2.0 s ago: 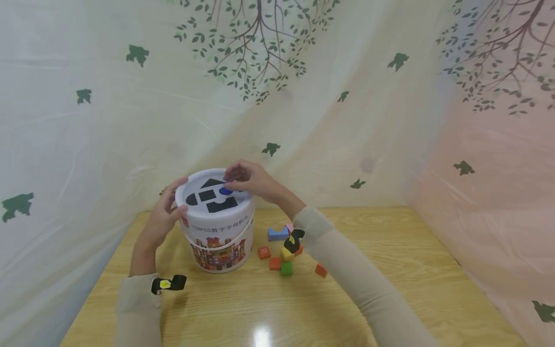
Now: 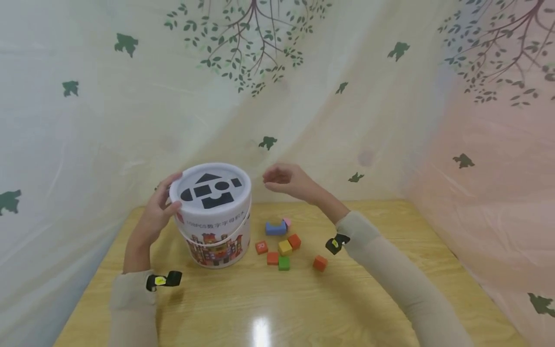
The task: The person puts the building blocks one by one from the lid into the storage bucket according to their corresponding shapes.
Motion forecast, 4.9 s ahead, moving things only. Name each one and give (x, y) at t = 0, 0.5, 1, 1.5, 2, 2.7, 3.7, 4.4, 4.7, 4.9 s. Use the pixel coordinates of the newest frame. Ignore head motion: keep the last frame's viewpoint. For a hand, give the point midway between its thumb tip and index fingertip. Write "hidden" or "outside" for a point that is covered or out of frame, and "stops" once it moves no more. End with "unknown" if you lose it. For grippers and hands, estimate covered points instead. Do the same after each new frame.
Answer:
red-orange cube block: (294, 241) (294, 241) (294, 241) (294, 241) (294, 241) (294, 241) (295, 240) (297, 232) (294, 228) (292, 224)
right hand: (266, 183) (280, 207) (289, 220) (295, 236) (297, 241) (297, 242) (298, 241) (301, 234) (299, 229) (296, 224)

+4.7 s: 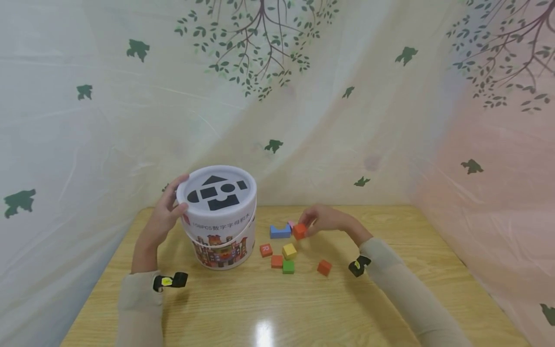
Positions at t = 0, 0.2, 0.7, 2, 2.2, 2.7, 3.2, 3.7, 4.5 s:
red-orange cube block: (299, 231) (297, 227) (290, 209) (247, 175) (238, 174) (221, 180) (214, 184) (209, 188) hidden
right hand: (303, 232) (301, 228) (293, 209) (252, 177) (242, 177) (225, 182) (217, 184) stops

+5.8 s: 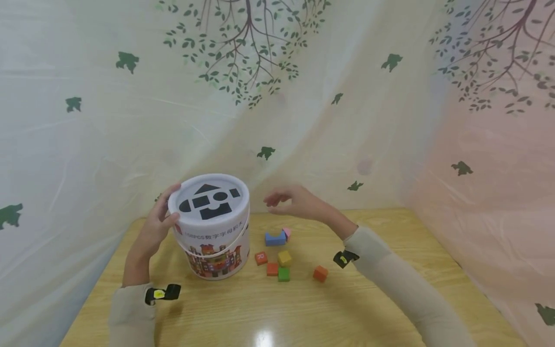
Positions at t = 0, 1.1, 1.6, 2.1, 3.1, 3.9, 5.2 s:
yellow cube block: (284, 258) (284, 258) (284, 258) (285, 260) (284, 258) (284, 259) (277, 201)
right hand: (267, 207) (286, 246) (288, 254) (287, 256) (286, 257) (287, 258) (281, 200)

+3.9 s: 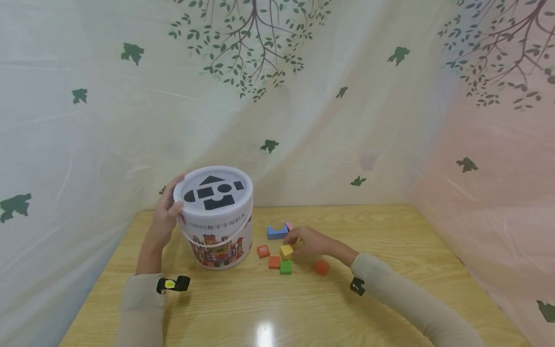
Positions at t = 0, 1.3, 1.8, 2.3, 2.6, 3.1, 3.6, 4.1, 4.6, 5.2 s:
yellow cube block: (286, 252) (280, 195) (261, 175) (227, 173) (214, 181) (208, 181) (208, 184) (206, 185) (206, 188) hidden
right hand: (289, 251) (284, 194) (263, 174) (232, 172) (218, 178) (212, 180) (211, 182) stops

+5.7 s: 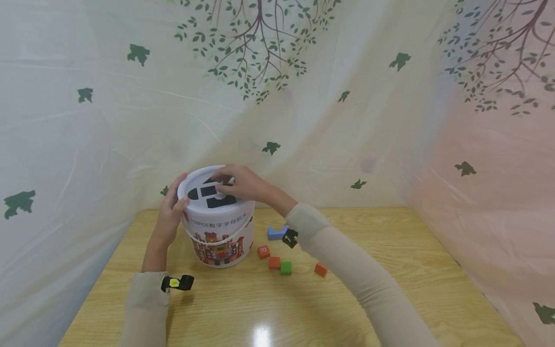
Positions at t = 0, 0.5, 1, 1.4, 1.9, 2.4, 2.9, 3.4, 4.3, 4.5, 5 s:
red-orange triangular block: (321, 269) (321, 269) (321, 269) (321, 269) (321, 269) (321, 269) (321, 269) (314, 263) (309, 258) (308, 257) (307, 249)
right hand: (215, 184) (224, 186) (247, 186) (275, 192) (300, 220) (320, 246) (322, 265) (314, 262) (310, 259) (309, 259) (306, 250)

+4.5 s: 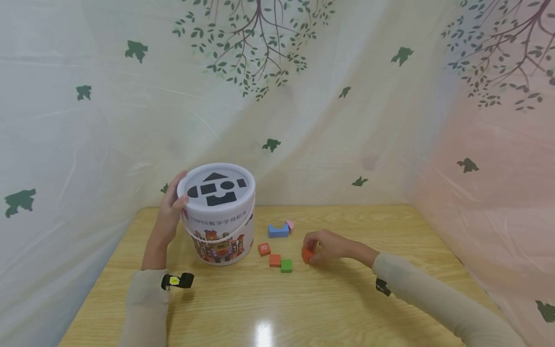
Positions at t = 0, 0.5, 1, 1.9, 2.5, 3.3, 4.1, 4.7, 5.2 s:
red-orange triangular block: (307, 254) (306, 247) (302, 229) (280, 186) (262, 173) (229, 167) (220, 174) (214, 172) (213, 173)
right hand: (309, 256) (307, 247) (301, 231) (281, 186) (260, 175) (232, 167) (229, 171) (223, 171) (222, 172)

